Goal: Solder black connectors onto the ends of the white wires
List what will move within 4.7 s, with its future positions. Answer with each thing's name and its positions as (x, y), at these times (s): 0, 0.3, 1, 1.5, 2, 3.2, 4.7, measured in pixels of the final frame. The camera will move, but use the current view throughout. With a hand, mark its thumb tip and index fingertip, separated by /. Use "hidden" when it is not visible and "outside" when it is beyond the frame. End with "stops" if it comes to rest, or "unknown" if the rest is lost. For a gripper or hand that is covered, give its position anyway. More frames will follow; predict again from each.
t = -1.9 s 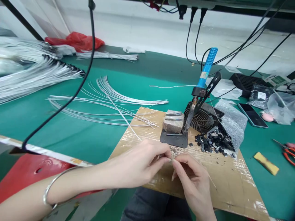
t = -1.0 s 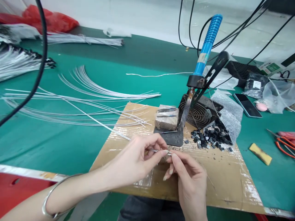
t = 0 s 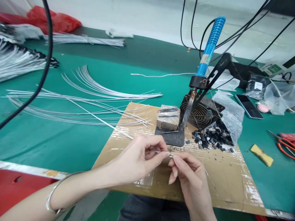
small bunch of white wires: (105, 123) (105, 122) (105, 123) (105, 124) (101, 130) (99, 127) (97, 128)
left hand: (169, 153)/(163, 160) (169, 151)/(164, 158) (168, 150)/(164, 158) (169, 149)/(164, 157) (169, 147)/(164, 153) (168, 149)/(163, 156) (167, 146)/(163, 153)
right hand: (175, 156)/(171, 159) (175, 155)/(171, 157) (175, 153)/(170, 158) (175, 153)/(172, 156) (176, 153)/(172, 150) (175, 155)/(171, 156) (175, 153)/(172, 153)

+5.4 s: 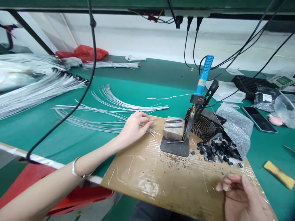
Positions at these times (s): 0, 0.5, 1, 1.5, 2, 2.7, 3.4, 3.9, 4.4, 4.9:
small bunch of white wires: hidden (121, 106) (112, 110) (116, 110) (108, 108) (109, 128) (115, 137) (130, 130) stops
left hand: (151, 120)/(151, 124) (151, 105)/(149, 105) (148, 96)/(144, 98) (149, 99)/(147, 99) (148, 101)/(143, 105) (147, 158)/(141, 163) (158, 171)/(158, 173) (171, 162)/(164, 166) (172, 159)/(166, 163) (172, 158)/(166, 164)

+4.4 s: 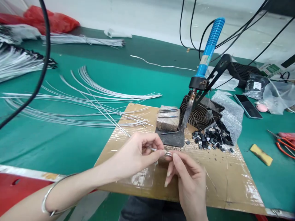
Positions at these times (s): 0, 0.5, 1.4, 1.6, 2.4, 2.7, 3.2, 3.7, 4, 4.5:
small bunch of white wires: (115, 123) (116, 124) (113, 124) (111, 126) (111, 126) (111, 126) (109, 127) stops

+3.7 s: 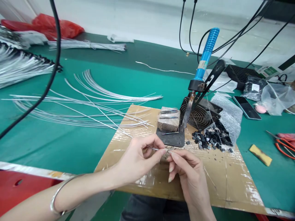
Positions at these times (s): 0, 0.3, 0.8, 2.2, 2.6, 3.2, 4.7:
small bunch of white wires: hidden hidden hidden (106, 98) (102, 99) (100, 100) (93, 134)
left hand: (167, 150)/(162, 155) (168, 149)/(162, 154) (166, 148)/(162, 153) (143, 97)/(139, 96) (141, 91)/(136, 94) (139, 87)/(137, 91) (148, 164)/(149, 163)
right hand: (173, 153)/(169, 155) (173, 152)/(168, 154) (172, 154)/(168, 154) (221, 164)/(212, 160) (217, 164)/(210, 160) (214, 163)/(206, 160) (168, 167)/(166, 180)

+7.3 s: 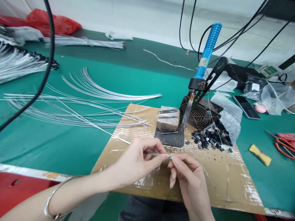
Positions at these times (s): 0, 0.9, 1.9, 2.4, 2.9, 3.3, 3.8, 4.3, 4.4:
small bunch of white wires: (107, 132) (105, 132) (100, 135) (99, 132) (99, 132) (99, 132) (98, 134) stops
left hand: (170, 156)/(163, 163) (169, 153)/(165, 160) (167, 150)/(163, 156) (168, 153)/(164, 160) (167, 152)/(164, 159) (165, 153)/(164, 159) (166, 149)/(163, 156) (169, 152)/(163, 158) (169, 152)/(163, 158)
right hand: (174, 158)/(169, 161) (175, 155)/(170, 158) (173, 156)/(170, 155) (173, 157)/(171, 161) (174, 157)/(169, 158) (174, 157)/(170, 158) (174, 156)/(169, 153) (174, 155)/(170, 158) (174, 154)/(170, 159)

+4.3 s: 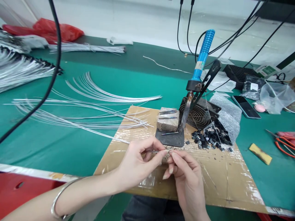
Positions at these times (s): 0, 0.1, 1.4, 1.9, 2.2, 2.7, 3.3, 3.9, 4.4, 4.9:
small bunch of white wires: (101, 135) (101, 135) (100, 134) (86, 122) hidden hidden hidden hidden hidden hidden
small bunch of white wires: hidden hidden hidden hidden hidden (98, 103) (99, 105) (99, 104) (80, 111) (83, 123)
left hand: (169, 151)/(164, 157) (169, 151)/(164, 157) (165, 147)/(162, 154) (144, 113)/(144, 117) (139, 100)/(138, 101) (135, 90)/(131, 93) (138, 95)/(136, 95) (139, 91)/(137, 92) (127, 133)/(123, 139) (131, 148)/(127, 155)
right hand: (174, 154)/(170, 157) (174, 153)/(171, 157) (187, 150)/(179, 150) (210, 161)/(202, 157) (209, 162)/(200, 159) (207, 162)/(199, 160) (200, 160)/(195, 157) (201, 160)/(194, 159) (186, 158)/(181, 154) (167, 165)/(166, 168)

